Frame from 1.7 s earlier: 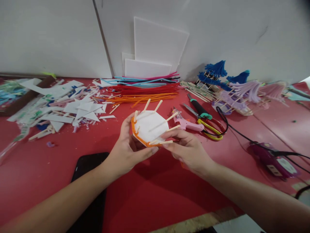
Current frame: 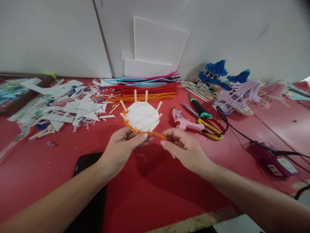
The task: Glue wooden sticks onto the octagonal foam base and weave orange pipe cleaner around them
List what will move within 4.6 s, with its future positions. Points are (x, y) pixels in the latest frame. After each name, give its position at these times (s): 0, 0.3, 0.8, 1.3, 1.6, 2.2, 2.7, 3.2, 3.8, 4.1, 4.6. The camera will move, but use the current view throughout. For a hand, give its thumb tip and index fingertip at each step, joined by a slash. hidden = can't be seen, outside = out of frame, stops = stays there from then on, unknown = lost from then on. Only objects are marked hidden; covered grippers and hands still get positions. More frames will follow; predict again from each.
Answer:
white octagonal foam base with wooden sticks: (142, 117) (139, 114) (143, 116) (151, 121) (151, 121) (152, 124) (153, 123) (154, 125) (156, 128) (152, 125) (152, 127)
orange pipe cleaner: (143, 133) (141, 131) (146, 136) (150, 142) (153, 141) (153, 146) (150, 144) (150, 146) (151, 148) (147, 141) (147, 142)
left hand: (149, 134)/(148, 130) (147, 132)/(145, 127) (145, 140)/(146, 134) (154, 147)/(153, 141) (152, 145)/(153, 142) (153, 150)/(157, 145) (153, 147)/(156, 139) (153, 148)/(156, 140) (153, 150)/(155, 143) (156, 146)/(158, 136) (158, 148)/(160, 138)
right hand: (162, 141)/(162, 138) (171, 135)/(167, 140) (167, 159)/(168, 164) (158, 154)/(158, 157) (159, 162)/(154, 159) (157, 148)/(166, 159) (157, 147)/(160, 148) (159, 147)/(165, 150) (159, 147)/(168, 152) (158, 143)/(165, 147) (163, 145)/(157, 146)

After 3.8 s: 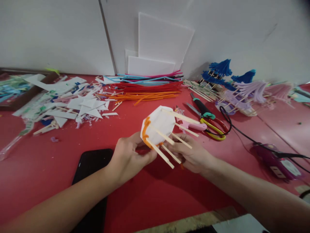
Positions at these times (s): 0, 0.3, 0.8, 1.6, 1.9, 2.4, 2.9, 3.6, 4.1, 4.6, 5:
white octagonal foam base with wooden sticks: (158, 126) (155, 123) (154, 125) (159, 121) (162, 125) (159, 120) (158, 125) (153, 122) (155, 123) stops
orange pipe cleaner: (154, 146) (149, 139) (150, 140) (150, 142) (151, 146) (148, 139) (149, 136) (146, 134) (148, 136) stops
left hand: (155, 148)/(158, 141) (158, 144)/(161, 135) (161, 145)/(163, 136) (161, 148)/(161, 142) (158, 151)/(161, 143) (162, 147)/(163, 138) (159, 140)/(159, 137) (156, 137)/(155, 129) (157, 139)/(156, 131) (158, 138)/(156, 131) (159, 140)/(157, 133)
right hand: (162, 145)/(171, 150) (161, 141)/(167, 145) (165, 144)/(160, 144) (163, 143)/(169, 134) (164, 147)/(164, 146) (164, 142)/(169, 147) (165, 144)/(158, 143) (172, 133)/(172, 133) (171, 134)/(171, 135) (171, 135)/(170, 137) (168, 136)/(166, 134)

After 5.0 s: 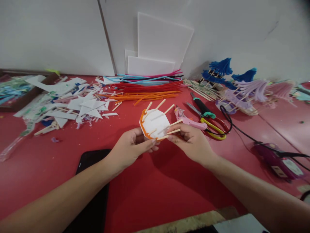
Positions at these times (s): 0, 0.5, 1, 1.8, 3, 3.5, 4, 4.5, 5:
white octagonal foam base with wooden sticks: (155, 124) (156, 124) (156, 122) (155, 120) (147, 114) (145, 112) (143, 111) (146, 113) (146, 113)
orange pipe cleaner: (148, 137) (149, 140) (147, 138) (146, 135) (139, 126) (138, 125) (136, 124) (138, 127) (138, 127)
pink hot glue gun: (186, 121) (186, 121) (186, 121) (186, 121) (186, 121) (185, 121) (196, 135) (184, 137) (184, 137)
left hand: (159, 141)/(157, 134) (163, 146)/(163, 133) (160, 144)/(162, 133) (158, 137)/(157, 132) (151, 129)/(149, 127) (146, 129)/(145, 127) (146, 127)/(145, 125) (149, 130)/(148, 127) (149, 131)/(147, 127)
right hand: (168, 136)/(166, 134) (165, 141)/(166, 142) (166, 140)/(162, 140) (169, 138)/(163, 135) (161, 153)/(157, 152) (195, 128)/(190, 114) (193, 136)/(191, 134) (186, 138)/(183, 136) (189, 138)/(187, 139)

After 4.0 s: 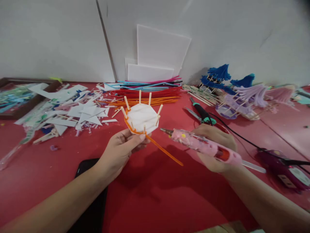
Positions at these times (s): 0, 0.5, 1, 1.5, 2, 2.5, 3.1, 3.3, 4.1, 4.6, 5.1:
white octagonal foam base with wooden sticks: (142, 118) (145, 120) (145, 121) (145, 120) (144, 120) (144, 119) (144, 120) (141, 119) (146, 123) (153, 128) (155, 130)
orange pipe cleaner: (135, 132) (137, 134) (137, 135) (137, 135) (136, 134) (135, 133) (136, 134) (134, 132) (139, 135) (144, 141) (146, 143)
pink hot glue gun: (196, 143) (184, 145) (184, 145) (185, 144) (188, 140) (190, 137) (192, 129) (188, 125) (187, 131) stops
left hand: (145, 135)/(144, 132) (148, 138)/(147, 134) (148, 139)/(147, 135) (149, 139)/(147, 134) (148, 138)/(146, 133) (147, 138)/(146, 133) (147, 138)/(146, 134) (144, 135)/(144, 133) (150, 141)/(148, 136) (155, 146)/(154, 139) (158, 150)/(159, 143)
right hand: (194, 144)/(191, 141) (187, 146)/(183, 145) (189, 146)/(187, 148) (190, 144)/(189, 148) (191, 142)/(190, 146) (196, 140)/(198, 145) (197, 135)/(196, 136) (193, 132)/(188, 123) (170, 151)/(167, 153) (177, 140)/(173, 142) (172, 142)/(174, 146)

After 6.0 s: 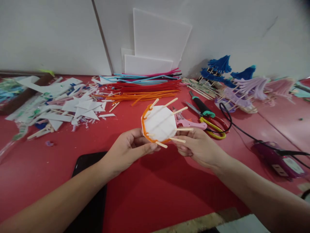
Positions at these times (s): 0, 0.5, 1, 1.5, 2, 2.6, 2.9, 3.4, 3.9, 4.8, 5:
white octagonal foam base with wooden sticks: (159, 124) (158, 124) (159, 124) (163, 120) (164, 120) (159, 126) (159, 125) (158, 124) (159, 123) (149, 120) (148, 118)
orange pipe cleaner: (147, 137) (145, 137) (146, 137) (150, 129) (151, 129) (145, 138) (145, 137) (144, 135) (145, 135) (138, 130) (136, 129)
left hand: (157, 146)/(158, 138) (160, 144)/(160, 135) (159, 145)/(158, 135) (156, 141)/(153, 137) (154, 141)/(146, 132) (161, 147)/(161, 134) (159, 146)/(159, 134) (157, 144)/(157, 135) (157, 142)/(157, 136) (149, 133)/(146, 132) (149, 133)/(146, 131)
right hand: (170, 137)/(175, 141) (162, 142)/(168, 148) (160, 143)/(166, 148) (164, 139)/(172, 148) (166, 139)/(174, 148) (161, 144)/(165, 149) (161, 144)/(165, 149) (162, 143)/(164, 149) (162, 141)/(166, 148) (165, 139)/(168, 142) (174, 140)/(171, 136)

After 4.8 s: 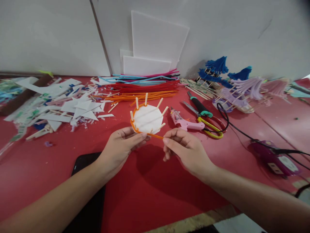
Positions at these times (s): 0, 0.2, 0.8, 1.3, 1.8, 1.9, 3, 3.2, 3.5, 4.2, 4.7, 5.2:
white octagonal foam base with wooden sticks: (147, 120) (146, 118) (148, 117) (148, 119) (146, 119) (144, 120) (139, 113) (132, 108) (123, 107) (130, 109) (148, 117) (147, 117)
orange pipe cleaner: (137, 130) (135, 129) (135, 129) (136, 130) (135, 130) (134, 129) (127, 125) (121, 122) (112, 117) (120, 121) (135, 128) (134, 128)
left hand: (147, 133)/(145, 132) (147, 133)/(145, 131) (149, 139)/(148, 134) (150, 139)/(146, 139) (147, 135)/(145, 129) (147, 135)/(145, 129) (142, 127)/(141, 123) (134, 124)/(133, 122) (125, 122)/(124, 117) (131, 123)/(131, 120) (146, 133)/(146, 130) (145, 132)/(143, 130)
right hand: (163, 139)/(166, 141) (172, 139)/(169, 136) (170, 153)/(159, 144) (166, 159)/(154, 151) (156, 166)/(149, 148) (154, 169)/(147, 147) (168, 136)/(169, 143) (168, 134)/(167, 138) (165, 158)/(154, 160) (170, 133)/(168, 130) (167, 134)/(167, 132) (158, 163)/(154, 162)

